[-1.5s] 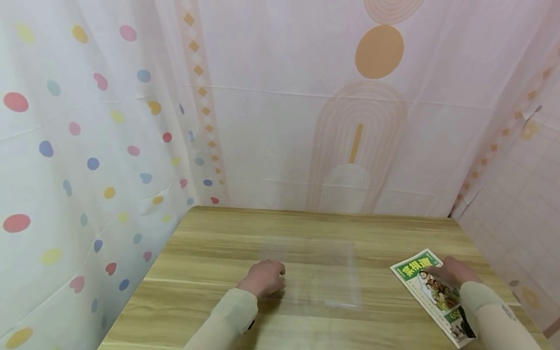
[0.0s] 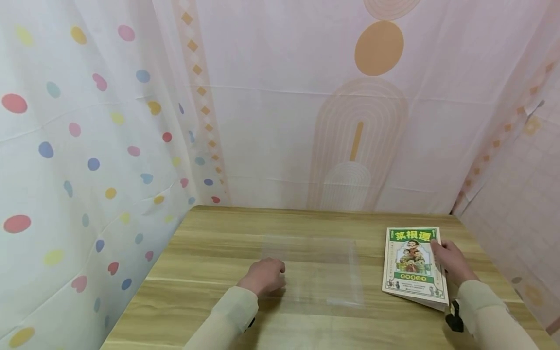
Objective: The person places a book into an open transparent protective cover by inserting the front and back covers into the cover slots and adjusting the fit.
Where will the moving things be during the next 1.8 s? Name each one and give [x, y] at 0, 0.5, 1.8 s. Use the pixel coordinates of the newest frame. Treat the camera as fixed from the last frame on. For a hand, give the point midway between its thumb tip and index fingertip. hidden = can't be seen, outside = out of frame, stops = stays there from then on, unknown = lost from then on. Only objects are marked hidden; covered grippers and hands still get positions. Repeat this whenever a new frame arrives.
green and cream illustrated book: [414, 264] [408, 264] [368, 260]
right hand: [420, 243] [414, 235] [368, 234]

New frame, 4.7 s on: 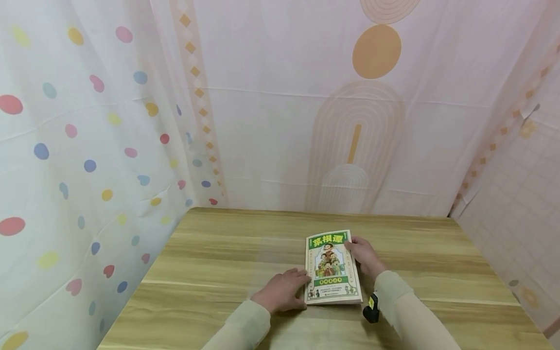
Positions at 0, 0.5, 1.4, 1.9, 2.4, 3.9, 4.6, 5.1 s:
right hand: [332, 240] [332, 244] [333, 249] [334, 249] [335, 253] [334, 256] stops

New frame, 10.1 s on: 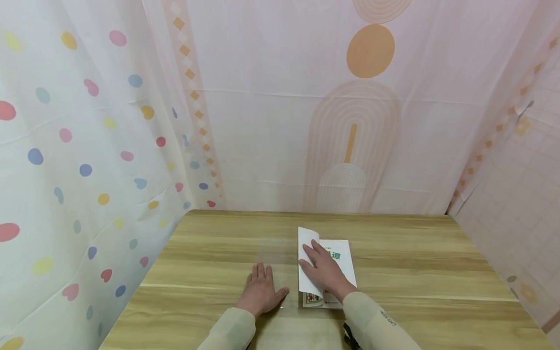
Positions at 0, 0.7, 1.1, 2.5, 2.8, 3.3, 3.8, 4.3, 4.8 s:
transparent plastic book cover: [289, 269] [289, 269] [281, 270] [272, 264] stops
right hand: [289, 250] [286, 256] [284, 258] [277, 265] [279, 265] [274, 266] [274, 264] stops

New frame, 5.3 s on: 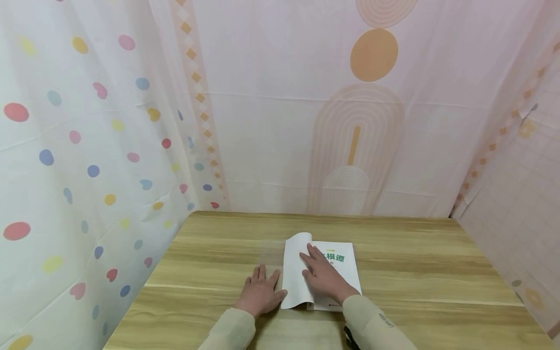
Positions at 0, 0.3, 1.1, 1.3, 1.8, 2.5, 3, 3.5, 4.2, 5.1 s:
transparent plastic book cover: [274, 264] [273, 265] [272, 263] [272, 263] [271, 263] [269, 262] [267, 262] stops
right hand: [289, 259] [289, 261] [286, 262] [286, 263] [283, 265] [286, 268] [285, 269] [285, 271] [284, 275] [280, 280]

